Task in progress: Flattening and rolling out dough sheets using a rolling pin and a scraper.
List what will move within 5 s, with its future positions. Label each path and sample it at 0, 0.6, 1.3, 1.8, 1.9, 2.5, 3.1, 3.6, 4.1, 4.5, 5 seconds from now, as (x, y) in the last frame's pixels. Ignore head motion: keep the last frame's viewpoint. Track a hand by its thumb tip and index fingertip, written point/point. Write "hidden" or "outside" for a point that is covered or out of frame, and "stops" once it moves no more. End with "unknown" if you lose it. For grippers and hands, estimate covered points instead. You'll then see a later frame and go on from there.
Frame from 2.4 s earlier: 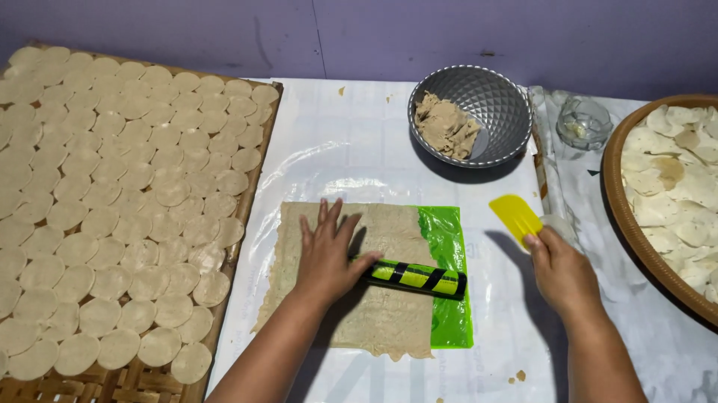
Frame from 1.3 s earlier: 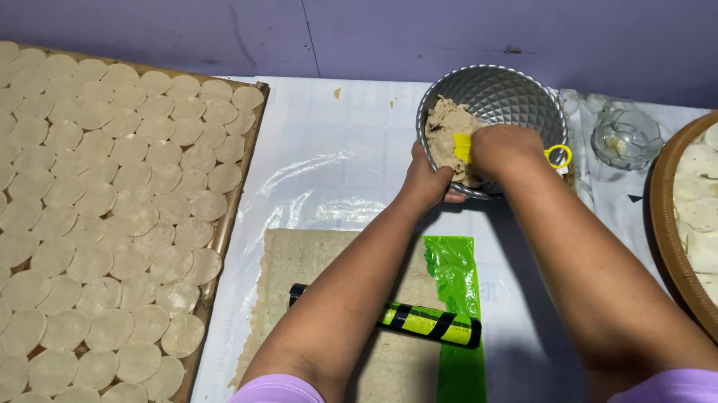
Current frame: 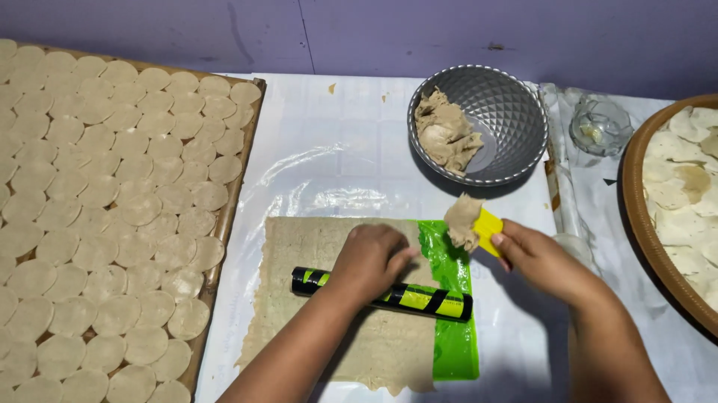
green and black striped rolling pin: (383, 294) (374, 355) (412, 361) (441, 308) (439, 303) (431, 264) (431, 313) (445, 315) (441, 350) (438, 354) outside
yellow plastic spatula: (510, 246) (472, 299) (668, 383) (676, 396) stops
small lump of dough: (462, 222) (436, 278) (443, 293) (443, 293) (443, 293) (443, 293) hidden hidden hidden hidden hidden
left hand: (416, 254)/(403, 247) (384, 367)/(389, 330) (417, 370)/(421, 332) (448, 318)/(449, 279) (433, 301)/(428, 271) (411, 218)/(401, 188) (406, 298)/(399, 258) (410, 259)/(392, 223) (403, 321)/(396, 282) (399, 292)/(377, 252) (397, 384)/(387, 339)
right hand: (494, 238)/(495, 254) (481, 318)/(452, 283) (659, 385)/(666, 364) (472, 328)/(472, 287) (467, 321)/(468, 281) (455, 224)/(460, 203) (460, 309)/(485, 268) (476, 266)/(479, 236) (472, 327)/(479, 289) (471, 297)/(472, 264) (467, 387)/(476, 345)

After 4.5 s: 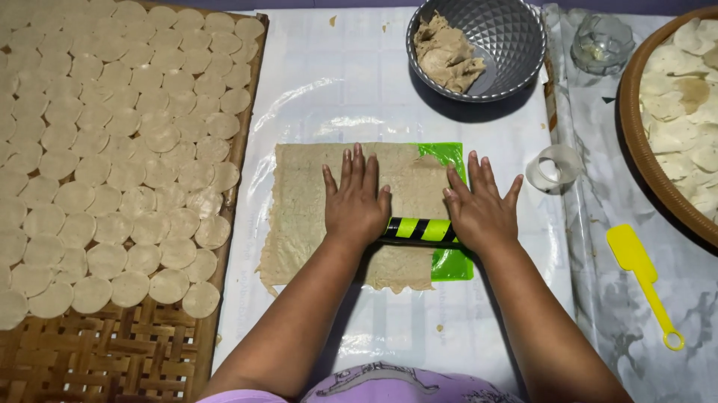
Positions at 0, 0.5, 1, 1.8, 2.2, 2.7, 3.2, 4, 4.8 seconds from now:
green and black striped rolling pin: (417, 231) (414, 267) (418, 236) (413, 143) (415, 144) (409, 126) (408, 150) (399, 204) (406, 256)
left hand: (385, 185)/(366, 154) (383, 259)/(374, 224) (369, 246)/(376, 215) (365, 103)/(363, 70) (378, 83)/(360, 67) (379, 117)/(378, 92) (387, 133)/(382, 114) (375, 149)/(353, 116) (369, 239)/(360, 201)
right hand: (450, 191)/(454, 165) (444, 263)/(453, 229) (463, 257)/(463, 227) (449, 103)/(458, 111) (450, 111)/(464, 109) (442, 157)/(443, 132) (427, 136)/(442, 125) (431, 227)/(438, 194) (435, 231)/(444, 198)

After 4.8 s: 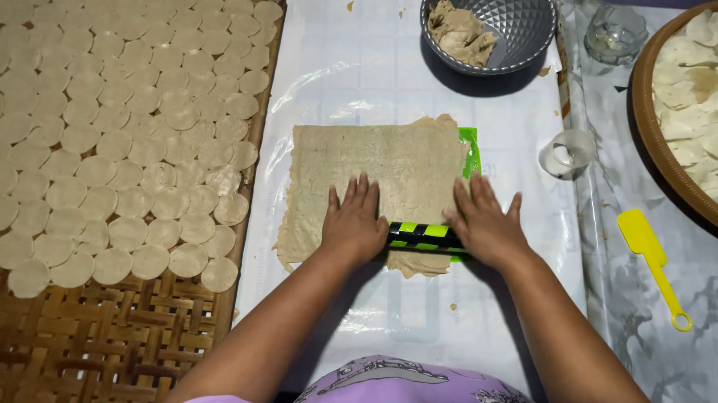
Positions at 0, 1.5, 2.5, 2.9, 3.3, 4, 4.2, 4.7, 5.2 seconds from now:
green and black striped rolling pin: (418, 236) (352, 162) (352, 162) (352, 162) (352, 162) (352, 162) (347, 163) (427, 221) (434, 209)
yellow plastic spatula: (654, 265) (491, 270) (535, 285) (561, 286) (566, 288) (654, 294) (648, 291) (641, 296) (641, 296)
short strip of dough: hidden (409, 282) (432, 280) (415, 249) (453, 222) (455, 224) (455, 224) hidden hidden
left hand: (381, 219)/(372, 182) (333, 197)/(309, 172) (431, 301)/(428, 282) (396, 259)/(401, 247) (441, 210)/(451, 202) (442, 199)/(447, 167) (368, 186)/(337, 151) (409, 234)/(406, 198) (422, 196)/(419, 168)
right hand: (448, 211)/(456, 178) (466, 274)/(468, 265) (509, 284)/(510, 279) (545, 277)/(546, 270) (549, 279)/(552, 271) (635, 285)/(655, 274) (626, 281)/(659, 275) (486, 260)/(492, 204) (471, 205)/(484, 179)

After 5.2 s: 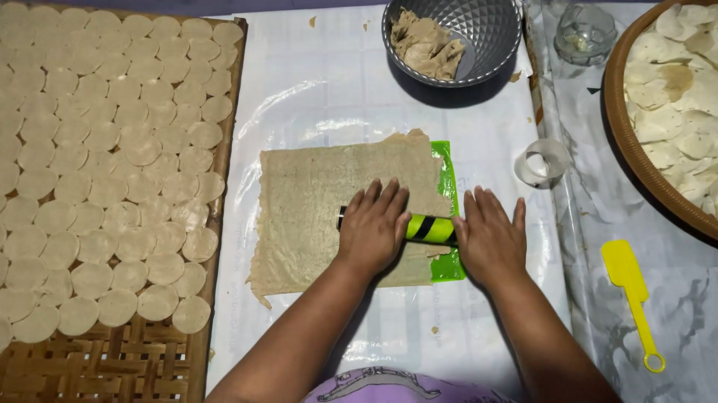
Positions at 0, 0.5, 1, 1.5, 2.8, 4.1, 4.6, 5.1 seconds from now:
green and black striped rolling pin: (420, 227) (419, 225) (420, 241) (418, 286) (413, 201) (403, 140) (379, 151) (378, 158)
left hand: (407, 214)/(403, 186) (403, 213)/(395, 180) (389, 201)/(374, 165) (377, 291)/(381, 259) (389, 203)/(374, 167) (374, 112)/(364, 100) (333, 116)/(322, 89) (348, 122)/(337, 101)
right hand: (457, 219)/(469, 193) (447, 219)/(465, 180) (454, 208)/(460, 176) (461, 309)/(457, 270) (433, 216)/(455, 183) (418, 119)/(442, 114) (415, 173)/(421, 139) (384, 130)/(394, 108)

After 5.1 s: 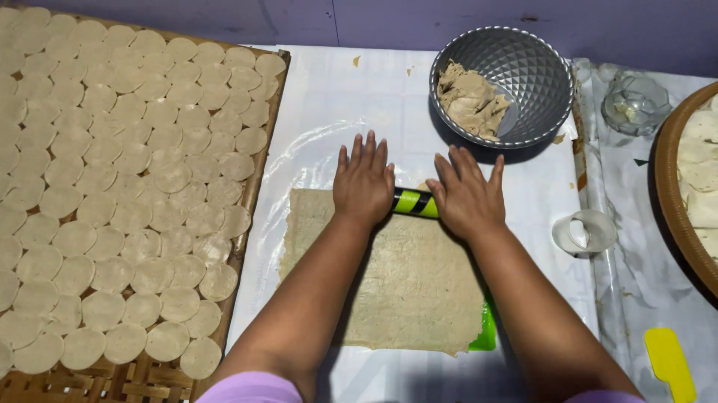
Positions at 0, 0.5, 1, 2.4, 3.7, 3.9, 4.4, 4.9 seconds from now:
green and black striped rolling pin: (417, 204) (412, 233) (440, 292) (439, 315) (436, 307) stops
yellow plastic spatula: (679, 384) (679, 384) (679, 384) (702, 370) (554, 190) (568, 202) (647, 310) (715, 354)
long tapered strip of dough: hidden hidden hidden (460, 199) (465, 180) (471, 184) (321, 162) (489, 229)
left hand: (391, 165)/(381, 139) (384, 226)/(376, 188) (416, 259)/(398, 216) (408, 276)/(398, 239) (449, 176)/(457, 161) (458, 175)/(461, 173) (301, 152)/(301, 143) (466, 208)/(474, 198)
right hand: (431, 178)/(442, 154) (443, 260)/(453, 228) (478, 268)/(487, 239) (690, 386)/(699, 384) (534, 190)/(526, 193) (545, 202)/(536, 203) (625, 303)/(630, 300) (701, 351)/(716, 351)

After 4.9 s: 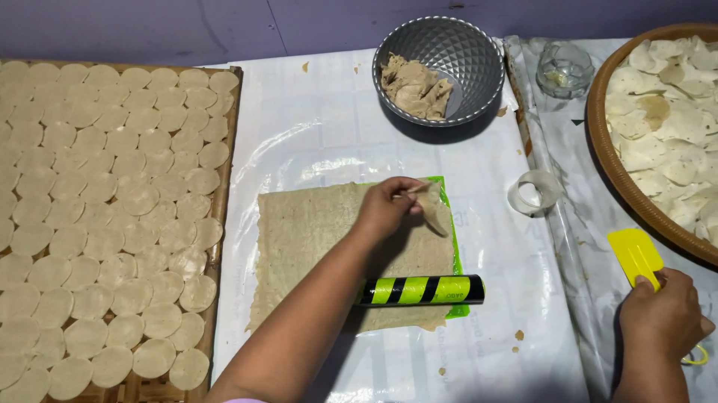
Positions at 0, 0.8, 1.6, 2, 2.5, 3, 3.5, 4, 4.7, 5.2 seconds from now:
green and black striped rolling pin: (396, 291) (396, 291) (396, 211) (394, 178) (391, 216) (389, 261) (338, 249) (319, 252) stops
yellow plastic spatula: (654, 291) (634, 286) (634, 286) (634, 286) (634, 286) (634, 286) (629, 287) (560, 181) (434, 82) (424, 91)
grey quilted bowl of dough: (439, 72) (439, 72) (439, 72) (439, 72) (439, 72) (439, 72) (439, 72) (439, 72) (413, 67) (412, 67)
long tapered strip of dough: (432, 209) (447, 196) hidden hidden hidden hidden hidden hidden hidden hidden
left hand: (410, 194)/(416, 184) (422, 217)/(445, 195) (396, 216)/(392, 190) (390, 147)/(372, 130) (386, 233)/(378, 198) (384, 264)/(367, 227) (318, 272)/(310, 243) (346, 216)/(332, 183) (386, 108)/(358, 74) (384, 106)/(350, 72)
right hand: (644, 291)/(655, 288) (609, 280)/(624, 273) (426, 220)/(434, 184) (417, 137)/(429, 137) (440, 236)/(445, 202) (424, 268)/(428, 230) (619, 291)/(639, 274) (552, 179)/(559, 177) (422, 78)/(427, 86) (403, 97)/(411, 105)

